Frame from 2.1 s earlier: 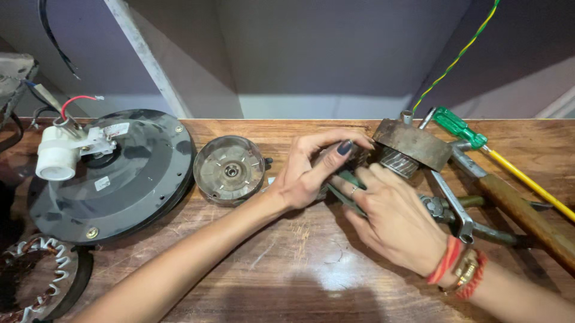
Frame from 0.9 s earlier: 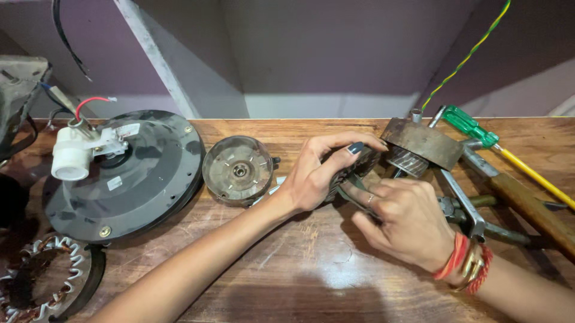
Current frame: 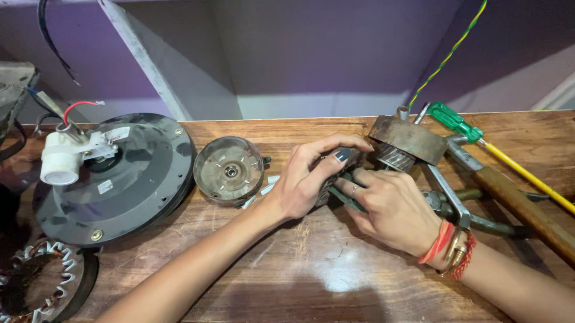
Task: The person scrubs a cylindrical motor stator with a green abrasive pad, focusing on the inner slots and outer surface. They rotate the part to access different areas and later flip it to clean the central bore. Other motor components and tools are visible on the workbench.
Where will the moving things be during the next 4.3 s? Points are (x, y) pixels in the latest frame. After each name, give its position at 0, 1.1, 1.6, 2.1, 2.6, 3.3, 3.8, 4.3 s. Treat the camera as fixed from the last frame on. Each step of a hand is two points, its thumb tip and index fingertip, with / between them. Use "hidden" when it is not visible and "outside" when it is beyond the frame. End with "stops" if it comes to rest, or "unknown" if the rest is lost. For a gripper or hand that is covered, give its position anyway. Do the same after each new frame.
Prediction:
left hand: (339, 159)/(363, 149) (344, 162)/(366, 152) (344, 161)/(365, 153) (319, 142)/(345, 140) (327, 145)/(350, 144) (322, 148)/(347, 144) (323, 149)/(349, 145) (327, 151)/(350, 146)
right hand: (352, 211)/(339, 184) (350, 212)/(346, 196) (358, 216)/(343, 187) (351, 215)/(333, 183) (352, 217)/(342, 194) stops

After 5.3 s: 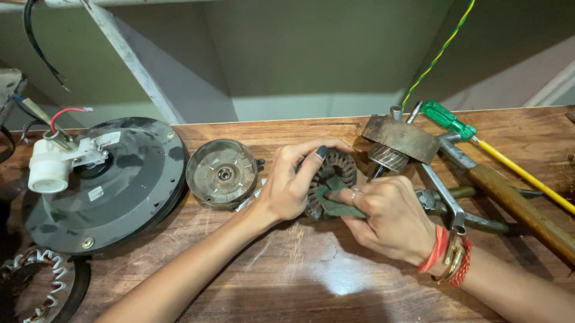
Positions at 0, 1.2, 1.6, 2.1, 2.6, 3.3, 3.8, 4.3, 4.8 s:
green and brown abrasive pad: (336, 198) (336, 196) (339, 197) (336, 194) (339, 196) (340, 183) (339, 189) (344, 188) (352, 185)
left hand: (321, 154)/(344, 148) (317, 151)/(341, 147) (322, 152)/(343, 146) (320, 151)/(342, 147) (322, 153)/(344, 151) (298, 136)/(316, 120) (305, 139)/(338, 145) (316, 148)/(341, 148) (318, 147)/(342, 148)
right hand: (348, 214)/(336, 197) (349, 216)/(334, 195) (350, 214)/(337, 197) (351, 210)/(334, 190) (349, 207)/(335, 195) (329, 214)/(329, 183) (339, 200)/(356, 220) (352, 199)/(362, 215) (356, 197)/(362, 213)

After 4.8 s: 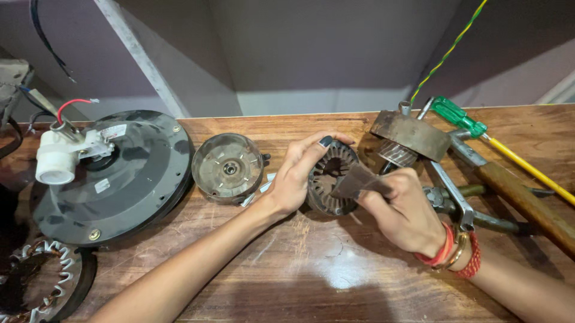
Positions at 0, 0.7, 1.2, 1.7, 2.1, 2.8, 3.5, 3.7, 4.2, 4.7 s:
green and brown abrasive pad: (358, 182) (353, 186) (356, 185) (346, 187) (356, 182) (358, 184) (350, 186) (357, 184) (348, 188) (356, 185)
right hand: (361, 194)/(367, 211) (356, 198)/(359, 216) (359, 196)/(357, 213) (351, 200)/(360, 214) (358, 195)/(366, 210) (357, 196)/(359, 208) (352, 198)/(364, 218) (357, 196)/(354, 207) (352, 202)/(365, 211) (358, 198)/(363, 213)

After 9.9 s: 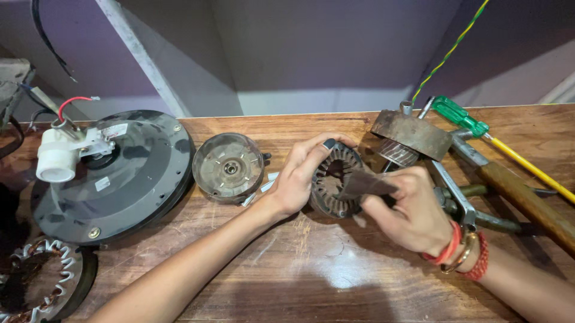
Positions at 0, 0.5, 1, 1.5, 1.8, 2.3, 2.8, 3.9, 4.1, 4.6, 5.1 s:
green and brown abrasive pad: (365, 184) (357, 188) (357, 186) (363, 186) (360, 187) (353, 188) (366, 182) (355, 186) (359, 183) (364, 183) (353, 187)
right hand: (364, 197)/(360, 212) (358, 200)/(365, 212) (359, 199)/(365, 216) (363, 199)/(359, 207) (359, 197)/(357, 209) (356, 201)/(364, 209) (366, 193)/(360, 209) (358, 199)/(369, 204) (362, 197)/(355, 198) (364, 195)/(358, 203) (357, 202)/(367, 206)

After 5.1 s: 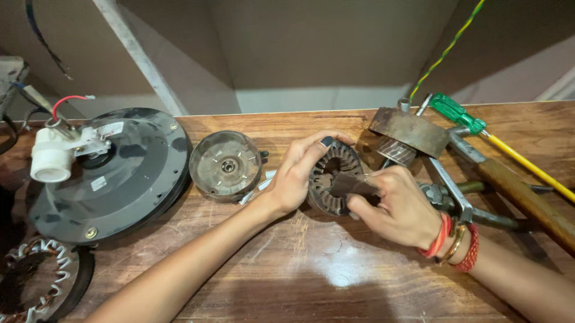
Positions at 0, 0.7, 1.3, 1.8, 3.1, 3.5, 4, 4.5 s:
slotted metal motor stator: (335, 177) (335, 178) (334, 178) (336, 178) (334, 165) (332, 173) stops
green and brown abrasive pad: (351, 185) (355, 188) (352, 189) (357, 185) (362, 174) (356, 181) (363, 183) (350, 185)
left hand: (325, 144)/(350, 145) (325, 144)/(351, 146) (324, 144)/(349, 145) (325, 144)/(349, 147) (345, 165)/(348, 140) (324, 160)/(346, 144) (325, 166)/(348, 145) (323, 165)/(348, 144)
right hand: (355, 201)/(365, 204) (355, 204)/(366, 211) (355, 206)/(358, 204) (356, 199)/(356, 207) (343, 198)/(348, 196) (357, 195)/(348, 196) (362, 194)/(354, 198) (353, 199)/(353, 202)

